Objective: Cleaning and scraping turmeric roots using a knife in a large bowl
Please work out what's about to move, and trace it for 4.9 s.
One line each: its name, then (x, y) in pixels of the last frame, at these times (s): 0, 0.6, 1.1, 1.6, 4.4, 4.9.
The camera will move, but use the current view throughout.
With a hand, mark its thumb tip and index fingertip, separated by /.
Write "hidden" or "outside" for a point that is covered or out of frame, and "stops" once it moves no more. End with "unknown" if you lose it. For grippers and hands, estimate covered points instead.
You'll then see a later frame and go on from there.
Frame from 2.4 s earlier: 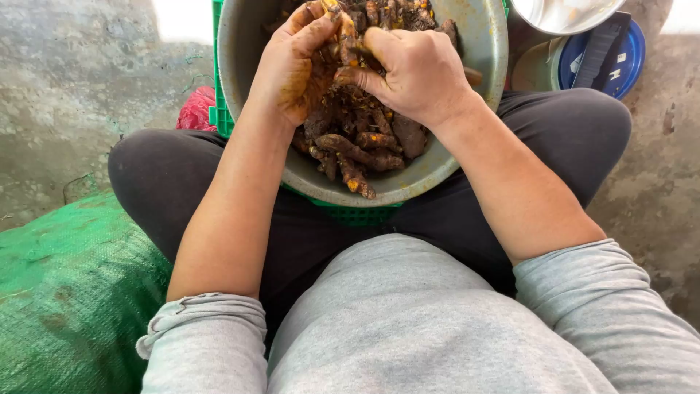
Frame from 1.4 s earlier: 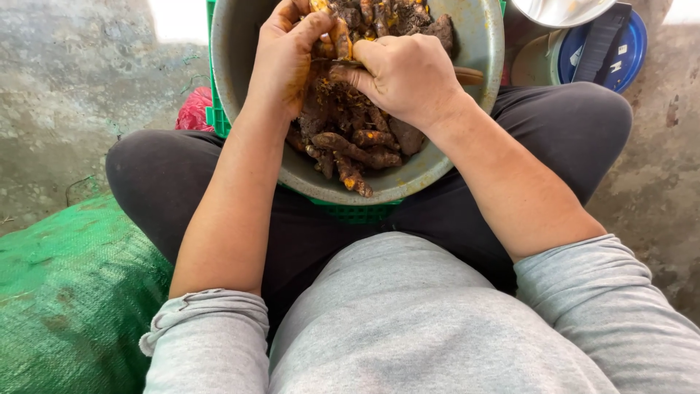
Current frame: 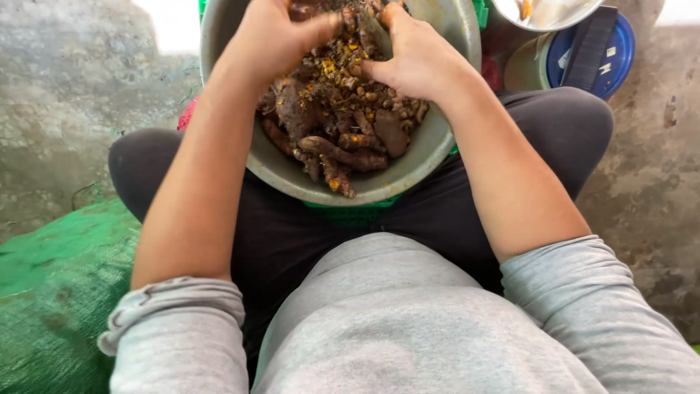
knife with wooden handle: (380, 35) (387, 58) (351, 52) (314, 45) (420, 21) (422, 24)
thick dark brown turmeric chunk: (392, 131) (392, 131) (389, 132) (391, 29) (370, 61) (370, 61)
right hand: (360, 64)/(373, 23) outside (372, 148)/(395, 106) (380, 56)/(398, 27) (420, 27)/(437, 3) (417, 43)/(430, 24)

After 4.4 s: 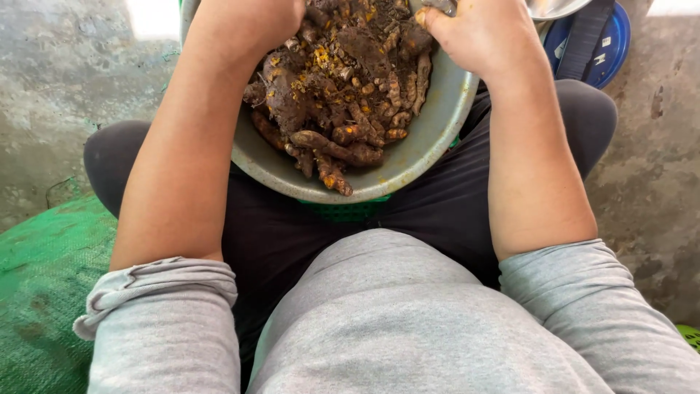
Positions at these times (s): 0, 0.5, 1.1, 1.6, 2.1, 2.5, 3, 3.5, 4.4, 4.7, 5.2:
knife with wooden handle: (421, 9) (423, 12) (431, 8) (360, 12) (334, 10) (332, 15) (319, 70) (372, 24) (352, 5) (318, 38) (312, 44)
slender finger-shaped turmeric root: hidden hidden hidden (299, 22) (302, 24) (305, 26) (295, 23) (342, 21) (295, 18) (301, 18) (307, 21)
right hand: (422, 15)/outside (418, 32)/(431, 12) (421, 18)/(436, 0) (360, 29)/(359, 18) (342, 34)/(352, 24) (347, 50)/(350, 42) (342, 94)/(349, 96) (337, 31)/(360, 8) (354, 21)/(355, 28) (336, 69)/(336, 80) (335, 73)/(339, 89)

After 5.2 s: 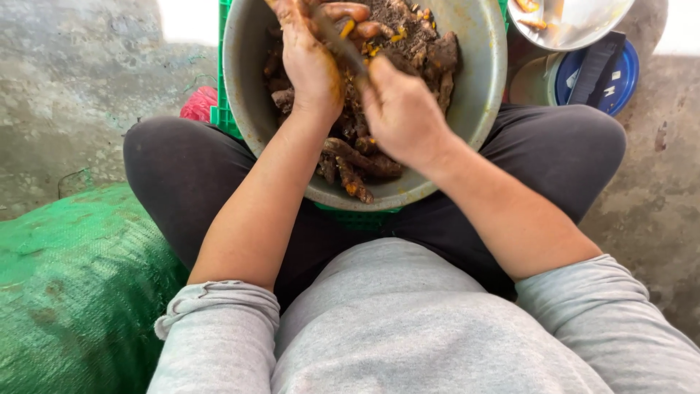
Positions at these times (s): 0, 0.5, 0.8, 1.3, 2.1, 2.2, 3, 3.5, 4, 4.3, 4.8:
knife with wooden handle: (349, 53) (381, 24) (376, 38) (363, 52) (400, 21) (400, 17) (365, 19) (364, 19) (353, 34) (368, 18) (395, 22)
slender finger-shaped turmeric root: (345, 31) (354, 38) (354, 44) hidden hidden hidden (345, 37) (340, 40) (334, 41) (334, 29) (354, 37)
left hand: (290, 2)/(340, 4) (335, 9)/(347, 25) (327, 18)/(357, 24) (340, 21)/outside (398, 68)/outside (400, 74)/outside outside outside outside (281, 6)/outside (333, 38)/outside
right hand: (368, 81)/(370, 96) (384, 52)/(391, 71) (379, 65)/(384, 80) (372, 82)/(374, 95) (374, 45)/(383, 34) (375, 53)/(387, 36) (372, 63)/(372, 80) (372, 55)/(377, 71) (368, 76)/(365, 86) (375, 72)/(374, 84) (368, 49)/(375, 37)

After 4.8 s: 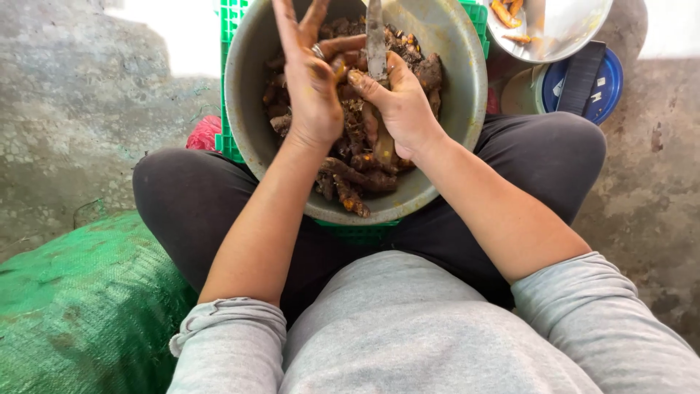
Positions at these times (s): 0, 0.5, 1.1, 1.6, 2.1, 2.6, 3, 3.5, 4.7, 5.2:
knife with wooden handle: (376, 53) (374, 56) (368, 39) (330, 86) (348, 49) (330, 92) (340, 88) (387, 48) (359, 47) (353, 45)
slender finger-shaped turmeric root: (338, 69) (345, 74) (340, 58) (328, 63) (329, 57) (323, 66) (320, 62) (340, 62) (366, 32) (361, 36)
left hand: (318, 73)/outside (292, 37)/(332, 9) (292, 22)/(356, 32) (264, 36)/(343, 34) (266, 33)/(344, 28) (262, 37)/(341, 37) (272, 32)/(343, 28) (327, 28)/(340, 15) (354, 53)/(364, 48) (349, 59)/(351, 41)
right hand: (353, 78)/(359, 66) (347, 80)/(362, 65) (357, 65)/(372, 72) (350, 109)/(353, 115) (359, 86)/(358, 99) (350, 116)/(356, 117) (360, 117)/(368, 121) (376, 79)/(378, 73) (365, 67)/(392, 5) (362, 62)/(375, 6)

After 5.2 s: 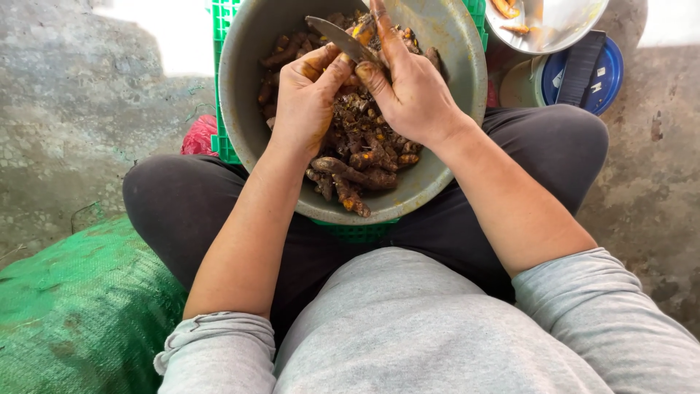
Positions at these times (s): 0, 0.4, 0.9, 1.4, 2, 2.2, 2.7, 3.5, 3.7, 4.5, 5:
knife with wooden handle: (352, 46) (362, 20) (387, 8) (353, 39) (359, 25) (369, 21) (374, 21) (371, 22) (370, 24) (353, 50) (343, 73)
slender finger-shaped turmeric root: (360, 36) (355, 48) (357, 37) (356, 31) (358, 50) (358, 48) (361, 46) (364, 40) (364, 40) (329, 44) (349, 45)
left hand: (348, 60)/(350, 40) (351, 61)/(358, 39) (347, 57)/(354, 35) (351, 56)/(351, 26) (357, 63)/(354, 30) (356, 66)/(350, 28) (354, 68)/(353, 29) (350, 70)/(358, 39) (348, 67)/(356, 38) (318, 37)/(325, 21) (346, 61)/(351, 31)
right hand: (362, 62)/(373, 5) (372, 51)/(371, 1) (393, 32)/outside (365, 60)/outside (373, 54)/(374, 2) (372, 53)/(363, 21) (375, 48)/(363, 17) (377, 46)/(364, 23) (377, 47)/(358, 26) (373, 80)/(364, 69) (358, 91)/(360, 29)

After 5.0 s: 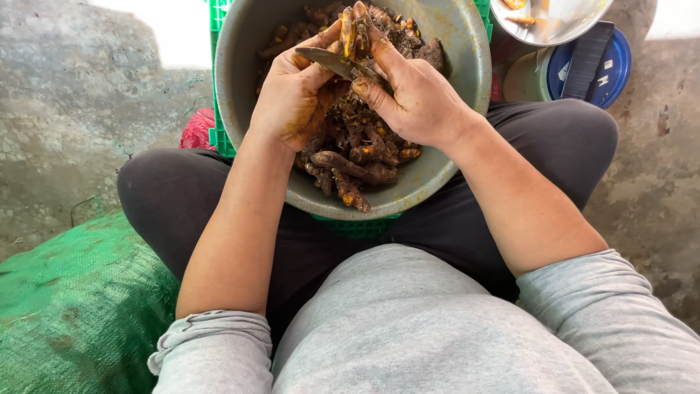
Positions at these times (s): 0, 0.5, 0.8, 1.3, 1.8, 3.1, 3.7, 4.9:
knife with wooden handle: (341, 66) (348, 50) (348, 48) (361, 22) (348, 55) (343, 59) (359, 23) (346, 53)
slender finger-shaped turmeric root: (348, 36) (352, 42) (354, 56) (362, 65) (358, 45) (352, 45) (350, 57) (351, 35)
left hand: (345, 53)/(350, 21) (343, 55)/(354, 33) (347, 61)/(358, 41) (357, 66)/(366, 44) (359, 66)/(363, 57) (339, 65)/(349, 31) (341, 67)/(351, 36) (353, 57)/(349, 24)
right hand: (357, 85)/(359, 20) (364, 71)/(359, 37) (365, 70)/(367, 4) (374, 51)/(364, 32) (363, 67)/(359, 12) (363, 73)/(365, 7) (374, 53)/(360, 16) (364, 69)/(365, 9)

